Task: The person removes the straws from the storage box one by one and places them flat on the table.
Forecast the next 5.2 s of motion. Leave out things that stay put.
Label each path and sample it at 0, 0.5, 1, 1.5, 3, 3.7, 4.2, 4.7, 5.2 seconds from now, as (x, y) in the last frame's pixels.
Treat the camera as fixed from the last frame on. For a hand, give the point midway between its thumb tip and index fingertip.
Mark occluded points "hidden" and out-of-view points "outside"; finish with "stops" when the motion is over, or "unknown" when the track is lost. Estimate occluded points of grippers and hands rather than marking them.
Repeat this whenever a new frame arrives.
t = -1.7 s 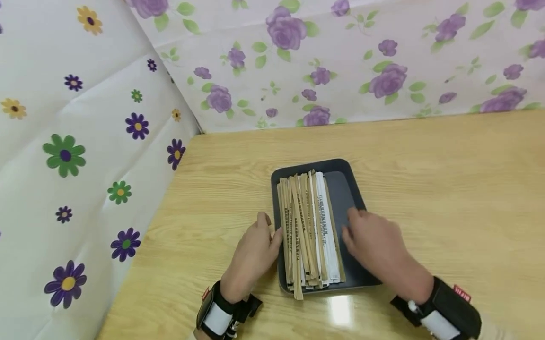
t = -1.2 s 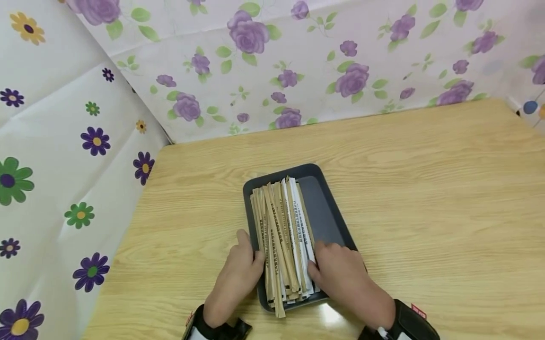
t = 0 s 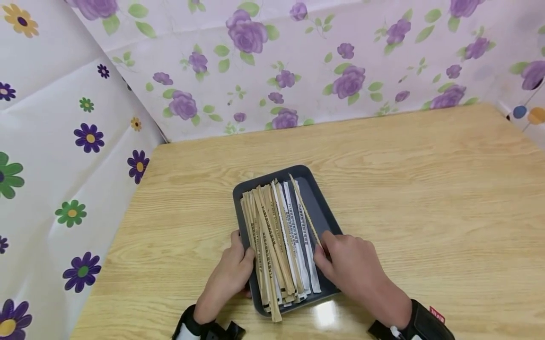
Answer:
brown paper-wrapped straw: (310, 224) (317, 222) (329, 213) (352, 203) (409, 197) (416, 202) stops
right hand: (321, 250) (326, 248) (339, 239) (359, 231) (410, 216) (412, 222) (413, 226) (406, 222) (373, 221)

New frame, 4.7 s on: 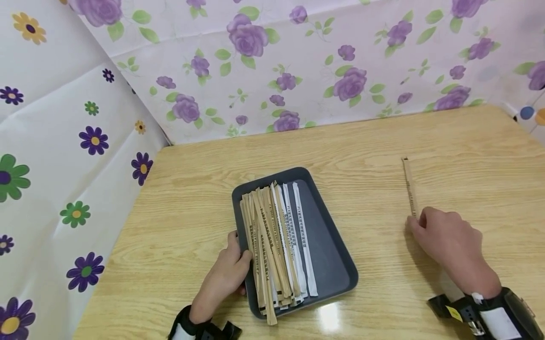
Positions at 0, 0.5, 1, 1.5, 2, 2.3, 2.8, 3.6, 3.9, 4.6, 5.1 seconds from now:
white paper-wrapped straw: (304, 238) (304, 238) (304, 238) (304, 238) (311, 238) (313, 238) (311, 227) (363, 201) (378, 198) (422, 196) (428, 200)
right hand: (408, 225) (373, 224) (339, 236) (310, 261) (314, 271) (318, 273) (319, 265) (366, 241) (379, 237) (418, 234) (428, 235)

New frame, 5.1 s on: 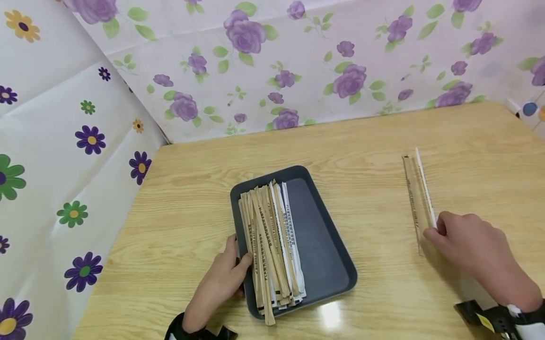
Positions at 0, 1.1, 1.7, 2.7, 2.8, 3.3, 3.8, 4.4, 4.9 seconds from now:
white paper-wrapped straw: (428, 199) (420, 201) stops
white paper-wrapped straw: (295, 237) (295, 237) (295, 237) (295, 237) (295, 237) (299, 235) (297, 235) (312, 225) (374, 188)
right hand: (428, 234) (424, 235) (386, 225) (297, 268) (296, 271) (303, 277) (306, 272) (327, 251) (389, 227)

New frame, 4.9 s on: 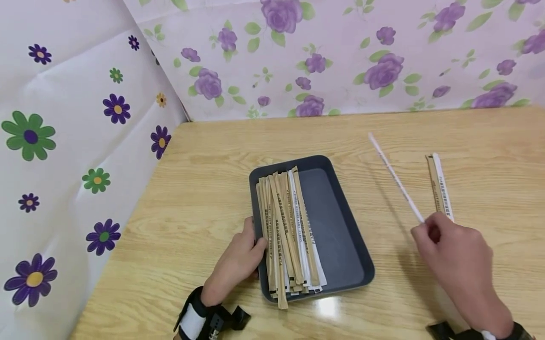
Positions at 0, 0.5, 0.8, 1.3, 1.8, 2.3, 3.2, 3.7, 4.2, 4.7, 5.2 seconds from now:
white paper-wrapped straw: (401, 187) (429, 195) (445, 199) (441, 201) (433, 207) stops
brown paper-wrapped straw: (306, 228) (306, 228) (306, 228) (306, 228) (306, 228) (306, 228) (306, 228) (307, 228) (318, 226) (343, 217) (373, 201)
right hand: (415, 229) (435, 231) (437, 234) (436, 242) (437, 245) (393, 233) (311, 269) (316, 274) (323, 264) (348, 252) (378, 242)

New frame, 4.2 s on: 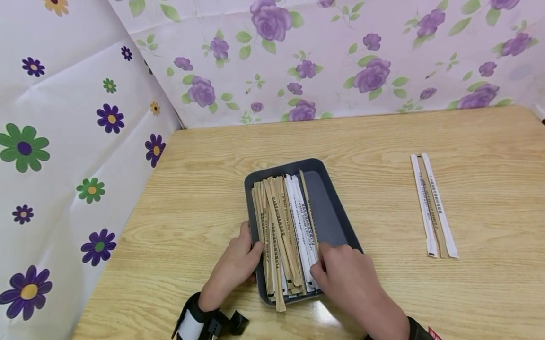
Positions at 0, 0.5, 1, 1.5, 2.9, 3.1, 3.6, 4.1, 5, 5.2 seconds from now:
brown paper-wrapped straw: (313, 228) (338, 218) (366, 201) (391, 201) (425, 201) (427, 203) (433, 206) stops
right hand: (319, 265) (344, 252) (372, 241) (392, 237) (420, 236) (422, 236) (425, 239) (429, 241) (379, 239) (367, 241)

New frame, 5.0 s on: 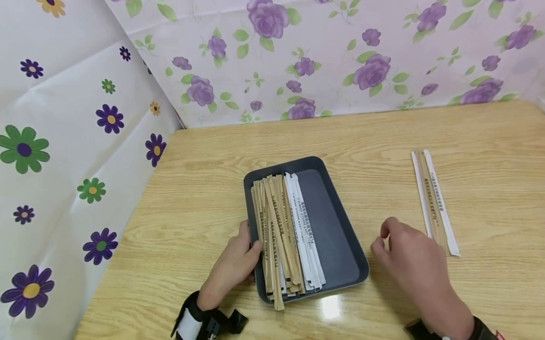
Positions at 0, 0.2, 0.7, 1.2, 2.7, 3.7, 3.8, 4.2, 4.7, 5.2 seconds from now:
white paper-wrapped straw: (309, 229) (309, 229) (309, 229) (309, 229) (312, 221) (344, 204) (346, 202) (354, 200) (370, 197) (391, 201)
right hand: (379, 237) (366, 239) (336, 249) (318, 266) (326, 264) (350, 252) (353, 250) (361, 248) (375, 244) (392, 241)

